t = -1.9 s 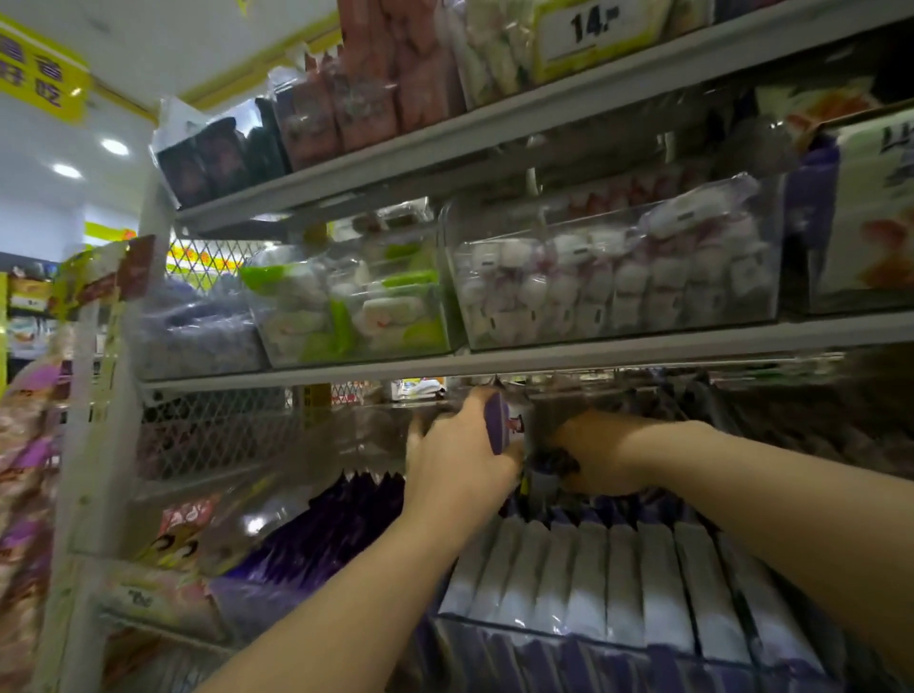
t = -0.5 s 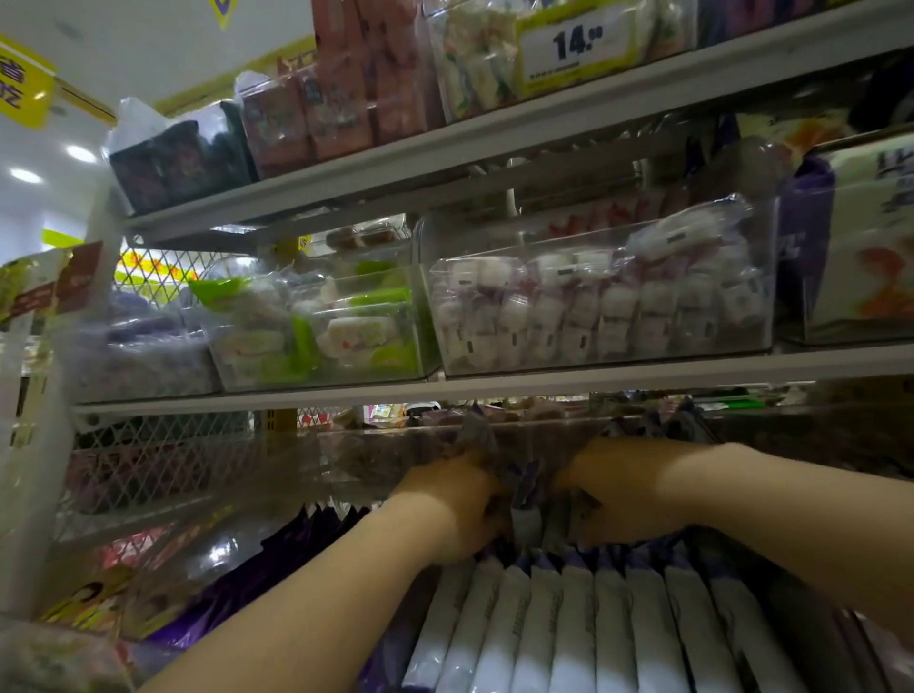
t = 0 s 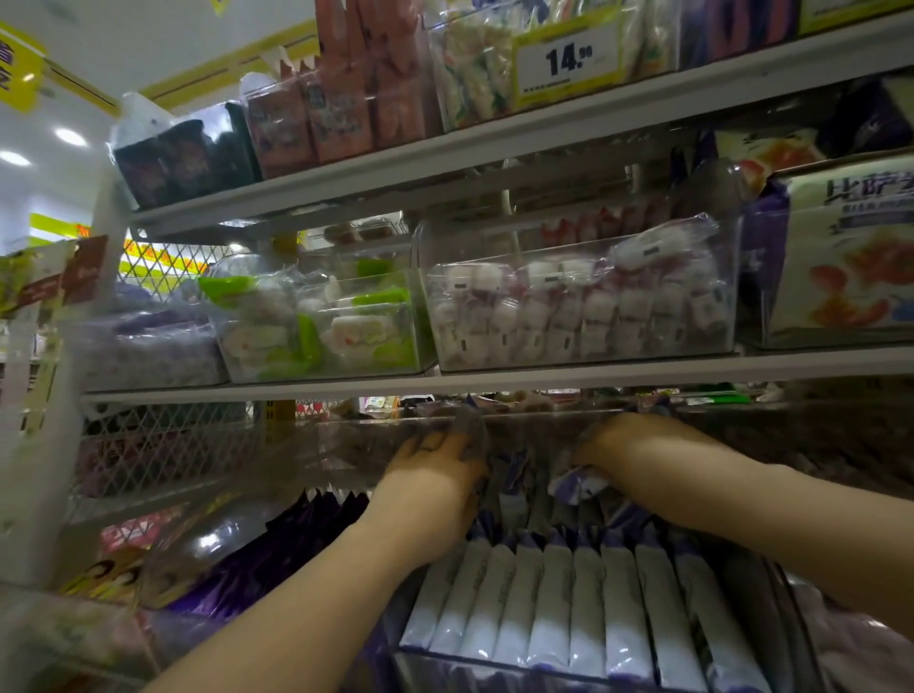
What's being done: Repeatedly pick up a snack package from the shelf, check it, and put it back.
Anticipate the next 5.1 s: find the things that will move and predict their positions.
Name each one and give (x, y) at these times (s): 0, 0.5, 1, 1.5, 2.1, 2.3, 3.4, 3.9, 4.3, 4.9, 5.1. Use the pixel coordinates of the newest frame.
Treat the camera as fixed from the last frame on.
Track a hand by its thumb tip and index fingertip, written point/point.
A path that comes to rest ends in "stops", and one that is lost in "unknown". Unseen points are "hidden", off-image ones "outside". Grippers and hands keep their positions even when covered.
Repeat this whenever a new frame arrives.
purple and white seaweed roll packet: (588, 486) (502, 605) outside outside outside outside outside outside outside outside outside
left hand: (477, 486)/(492, 461) (490, 525)/(539, 556) outside outside outside outside outside outside outside outside outside
right hand: (581, 469)/(561, 459) outside/(523, 642) outside outside outside outside outside outside outside outside outside

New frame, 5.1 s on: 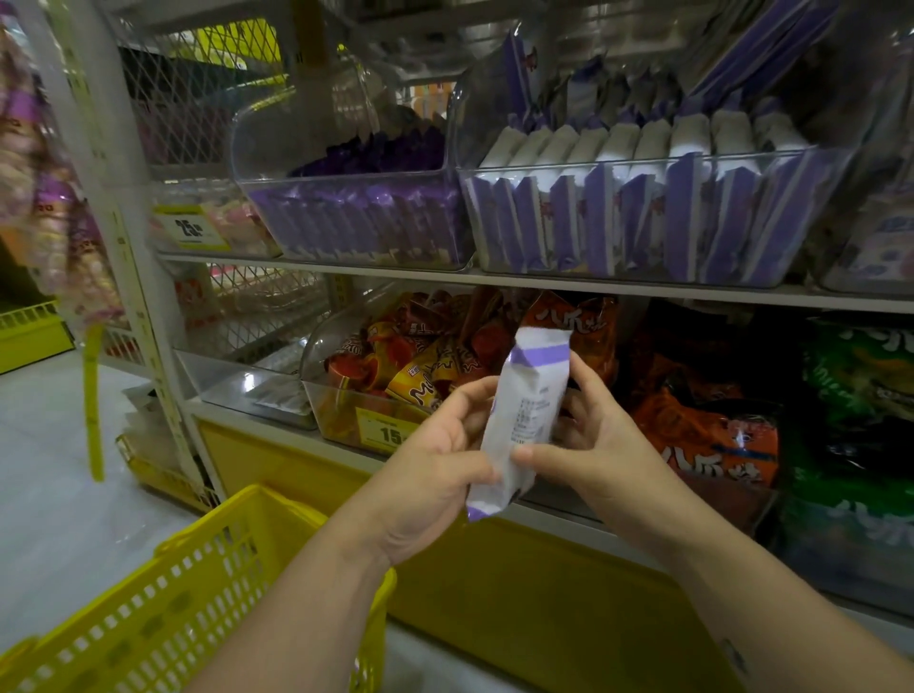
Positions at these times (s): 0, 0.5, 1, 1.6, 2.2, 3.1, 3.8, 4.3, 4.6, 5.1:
purple and white seaweed roll packet: (520, 420) (469, 420) (440, 398) (488, 388) (486, 386) (471, 384) (472, 282) (503, 57) outside (574, 7)
left hand: (500, 479)/(516, 386) (437, 373)/(456, 349) (380, 358)/(419, 346) (493, 405)/(477, 343) (494, 436)/(487, 370) (461, 382)/(467, 351) (496, 354)/(444, 287) (481, 61)/(470, 11) outside (563, 45)/(552, 2)
right hand: (505, 456)/(541, 339) (470, 470)/(495, 343) (501, 451)/(491, 411) (511, 419)/(501, 359) (500, 435)/(494, 379) (528, 419)/(527, 371) (537, 362)/(538, 376) (543, 126)/(541, 88) (596, 67)/(580, 45) (594, 85)/(588, 86)

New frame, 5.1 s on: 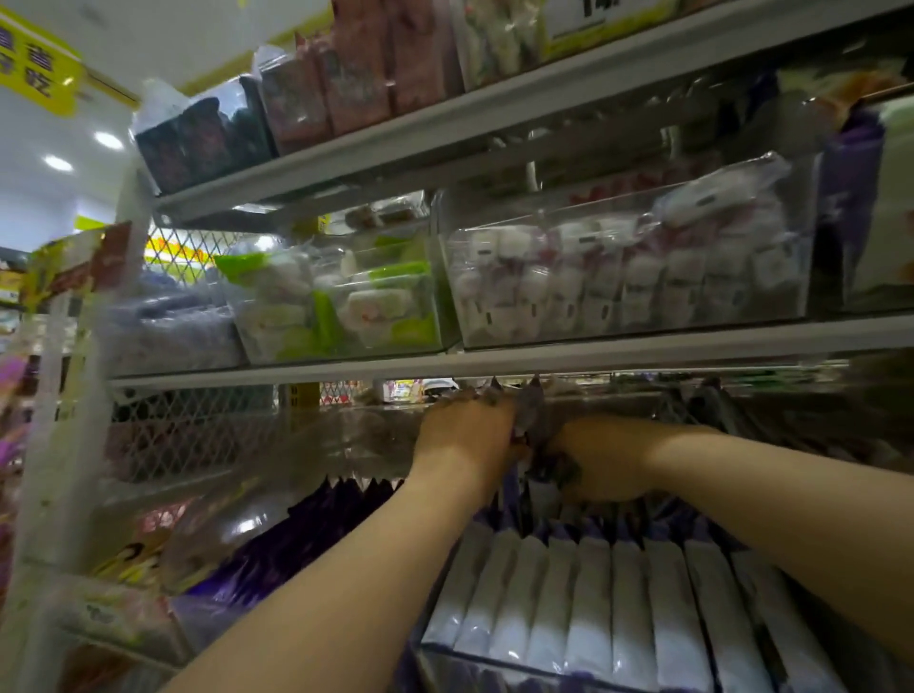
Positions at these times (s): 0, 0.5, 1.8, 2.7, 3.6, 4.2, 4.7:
purple and white seaweed roll packet: (526, 414) (530, 437) hidden (530, 480) stops
purple and white seaweed roll packet: hidden hidden (573, 448) outside outside outside outside
left hand: (520, 443)/(506, 403) (535, 471)/(548, 410) (523, 492)/(552, 426) outside outside outside outside
right hand: (555, 485)/(550, 471) (559, 507)/(581, 508) (595, 404)/(597, 414) outside outside outside outside

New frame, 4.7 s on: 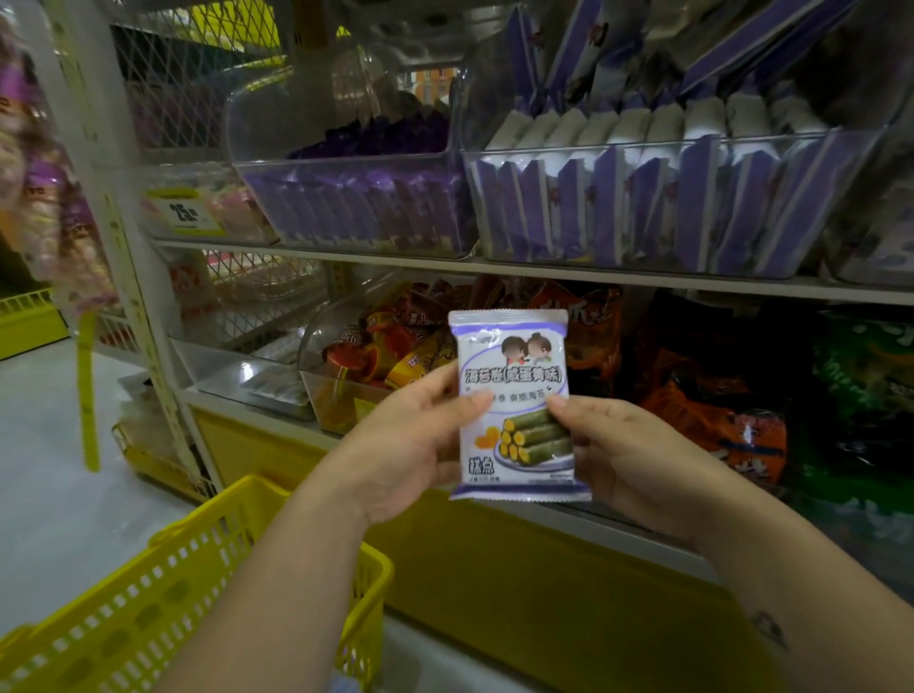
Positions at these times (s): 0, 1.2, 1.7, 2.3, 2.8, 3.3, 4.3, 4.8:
purple and white seaweed roll packet: (516, 406) (510, 369) (528, 402) (500, 393) (484, 383) (510, 400) (543, 372) (516, 391)
left hand: (494, 403)/(499, 374) (542, 398)/(539, 350) (526, 415)/(520, 355) (471, 373)/(464, 319) (451, 366)/(434, 330) (521, 362)/(459, 310) (541, 431)/(501, 323) (482, 371)/(492, 360)
right hand: (542, 400)/(499, 422) (543, 380)/(534, 364) (557, 380)/(579, 319) (538, 437)/(525, 337) (526, 456)/(512, 350) (545, 394)/(506, 369) (557, 381)/(538, 326) (526, 408)/(508, 343)

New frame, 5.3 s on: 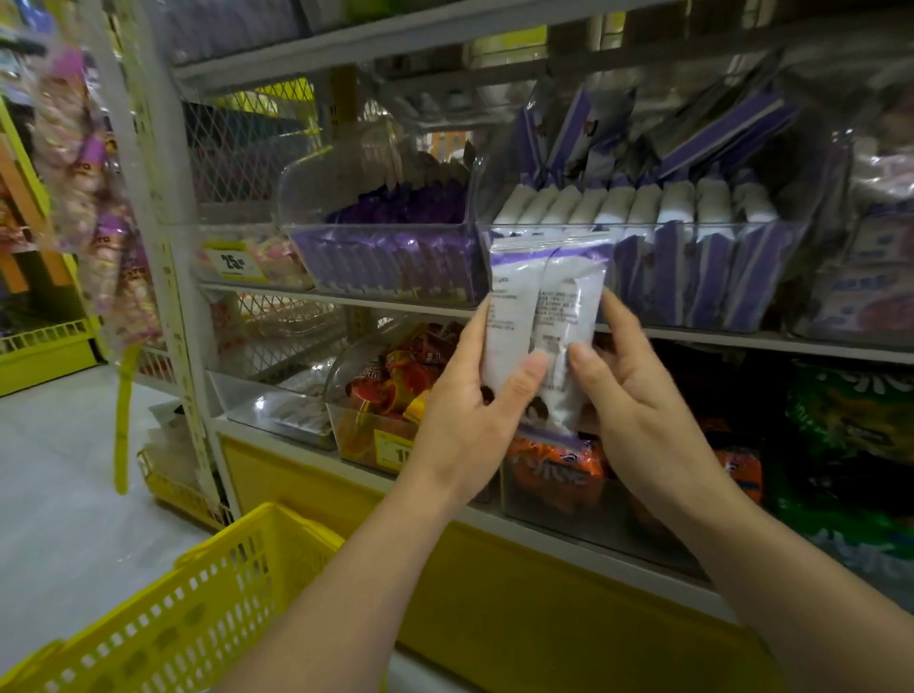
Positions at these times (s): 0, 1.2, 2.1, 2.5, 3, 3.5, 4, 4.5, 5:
purple and white seaweed roll packet: (544, 329) (601, 99) (592, 124) (587, 143) (562, 127) (560, 137) (587, 123) (598, 122) (578, 142)
purple and white seaweed roll packet: hidden hidden hidden hidden hidden hidden (692, 132) (692, 55) (487, 278)
left hand: (544, 352)/(523, 294) (597, 78)/(606, 44) (602, 104)/(596, 85) (603, 153)/(626, 82) (547, 134)/(580, 95) (541, 136)/(575, 94) (570, 137)/(609, 80) (591, 99)/(610, 68) (463, 258)/(479, 248)
right hand: (565, 346)/(573, 274) (619, 150)/(614, 153) (611, 166)/(588, 156) (599, 147)/(583, 127) (562, 143)/(551, 88) (593, 169)/(569, 180) (701, 142)/(677, 141) (698, 63)/(667, 49) (502, 362)/(474, 285)

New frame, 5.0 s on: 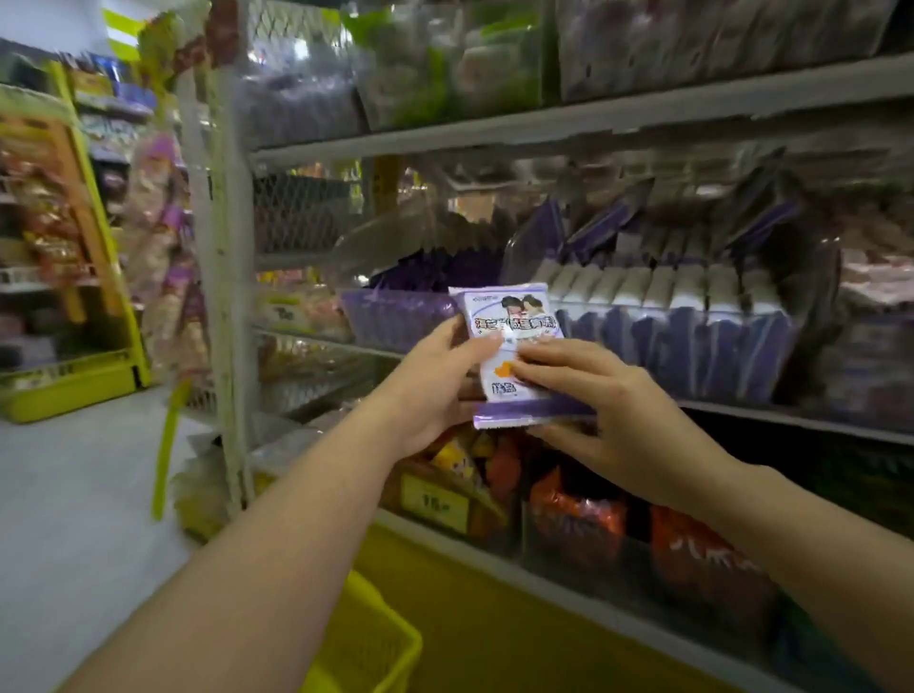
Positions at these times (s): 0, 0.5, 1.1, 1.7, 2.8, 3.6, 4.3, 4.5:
purple and white seaweed roll packet: (517, 354) (499, 527) (504, 538) (505, 540) (530, 476) (514, 496) (489, 475) (488, 484)
left hand: (496, 335)/(510, 325) (482, 529)/(476, 471) (481, 482)/(495, 480) (464, 468)/(492, 480) (517, 490)/(505, 439) (511, 476)/(493, 403) (457, 479)/(460, 445) (450, 465)/(457, 442)
right hand: (529, 430)/(506, 361) (514, 478)/(501, 476) (522, 489)/(515, 500) (541, 473)/(520, 482) (538, 477)/(518, 478) (523, 515)/(527, 461) (555, 499)/(564, 479) (557, 482)/(563, 489)

